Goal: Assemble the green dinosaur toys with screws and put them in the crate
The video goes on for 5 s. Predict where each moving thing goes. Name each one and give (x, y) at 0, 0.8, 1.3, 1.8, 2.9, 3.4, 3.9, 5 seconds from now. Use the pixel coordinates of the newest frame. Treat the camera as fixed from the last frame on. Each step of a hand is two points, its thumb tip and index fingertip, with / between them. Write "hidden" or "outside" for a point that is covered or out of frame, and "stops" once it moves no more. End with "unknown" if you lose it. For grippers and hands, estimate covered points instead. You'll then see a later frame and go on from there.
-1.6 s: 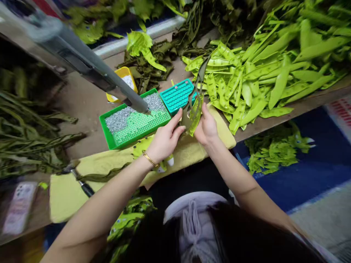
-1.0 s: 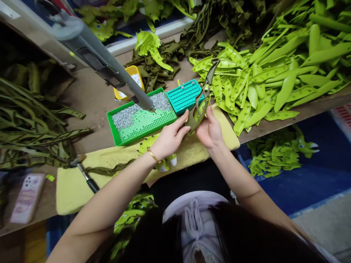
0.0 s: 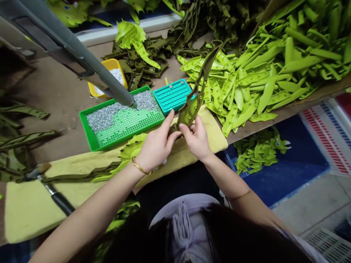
green dinosaur toy bow: (137, 149) (138, 161) (137, 161) (132, 154) (121, 162) (119, 163) (113, 163) (110, 164)
light green lower limb cover: (193, 108) (186, 129) hidden hidden hidden hidden hidden hidden
light green upper limb cover: hidden (201, 119) (177, 137) (185, 128) (176, 141) (170, 144) (159, 146) (163, 142)
grey electric screwdriver: (71, 51) (71, 51) (71, 51) (71, 51) (71, 51) (93, 79) (124, 76) hidden
left hand: (179, 133)/(176, 113) (177, 140)/(177, 140) unknown
right hand: (181, 126)/(183, 116) (205, 118)/(200, 107) (179, 142)/(171, 134) (178, 136)/(179, 136) (179, 102)/(183, 115) (81, 97)/(86, 91) (104, 101)/(107, 92) unknown

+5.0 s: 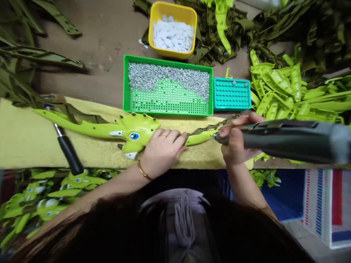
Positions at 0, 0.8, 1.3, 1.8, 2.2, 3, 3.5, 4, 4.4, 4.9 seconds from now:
light green upper limb cover: (201, 137) (190, 137) (191, 139) (188, 139) (190, 137) (193, 142) (194, 141) (190, 137) (180, 136) hidden
grey electric screwdriver: hidden (233, 78) (266, 148) (252, 150) (233, 75) (218, 82) (270, 110) (257, 67) (221, 69) (219, 99)
left hand: (186, 145)/(185, 135) (177, 143)/(179, 136) (177, 143)/(180, 136) (178, 143)/(179, 136) (177, 142)/(179, 135) (178, 144)/(179, 136) (179, 143)/(180, 136) (176, 144)/(179, 136) (118, 150)/(111, 146) (134, 147)/(129, 143)

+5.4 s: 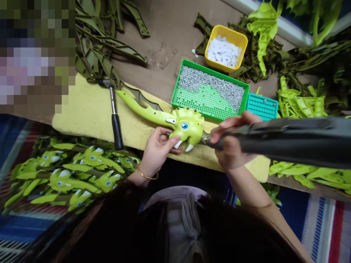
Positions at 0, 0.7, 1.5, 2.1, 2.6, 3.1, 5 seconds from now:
green dinosaur toy bow: (188, 127) (189, 129) (191, 129) (192, 129) (194, 126) (195, 127) (190, 132)
light green upper limb cover: hidden (247, 134) (246, 134) (245, 134) hidden hidden (230, 141)
grey electric screwdriver: (291, 140) (272, 90) (267, 111) (279, 77) (263, 104) (241, 142) hidden
left hand: (183, 136)/(172, 133) (182, 143)/(177, 132) (187, 145)/(177, 134) (188, 146)/(177, 133) (188, 148)/(177, 132) (187, 147)/(177, 133) (162, 114)/(153, 110)
right hand: (228, 134)/(247, 108) (229, 91)/(242, 80) (213, 114)/(230, 88) (238, 82)/(256, 63) unknown

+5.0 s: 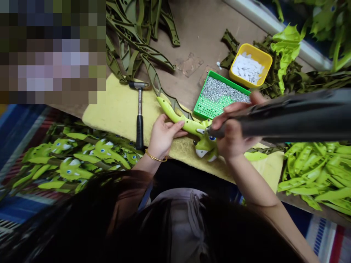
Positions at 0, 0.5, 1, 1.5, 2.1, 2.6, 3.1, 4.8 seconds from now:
green dinosaur toy bow: (208, 140) (220, 140) (210, 143) (208, 145) (214, 142) (204, 144) (206, 144) (140, 138)
light green upper limb cover: (255, 156) (266, 154) (259, 155) (259, 157) (257, 157) (255, 157) (257, 157) outside
grey electric screwdriver: hidden (277, 81) (286, 110) (283, 99) (255, 67) (265, 44) (222, 69) (273, 116)
left hand: (187, 121)/(176, 116) (194, 127)/(184, 121) (194, 127)/(184, 120) (195, 128)/(184, 121) (182, 115)/(174, 110) (181, 116)/(172, 111) (177, 118)/(169, 112) (134, 163)/(150, 162)

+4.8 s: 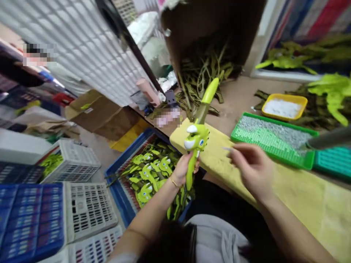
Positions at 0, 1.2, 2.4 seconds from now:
green dinosaur toy bow: (198, 140) (172, 156) (175, 166)
light green upper limb cover: (211, 91) (183, 114) (201, 137)
black-handled hammer: hidden (196, 137) (220, 148)
left hand: (194, 149)/(199, 158) (170, 169)/(168, 175) (171, 176)/(161, 179)
right hand: (231, 152)/(229, 148) (189, 149)/(195, 142) (230, 172)/(228, 158)

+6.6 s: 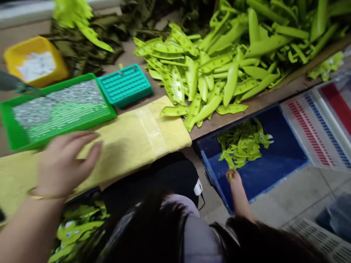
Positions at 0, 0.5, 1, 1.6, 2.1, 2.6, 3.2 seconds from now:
green dinosaur head half-shell: (229, 164) (103, 149) (93, 138) (96, 136) (89, 139) (100, 145) (97, 156)
small LED light module: hidden hidden hidden (135, 68) (87, 126) (116, 125) (118, 173)
right hand: (231, 161)/(228, 164) (134, 124)/(139, 121) (100, 92)/(104, 93) (131, 64)/(136, 66) (86, 128)/(89, 127) (113, 128)/(110, 111) (114, 170)/(117, 164)

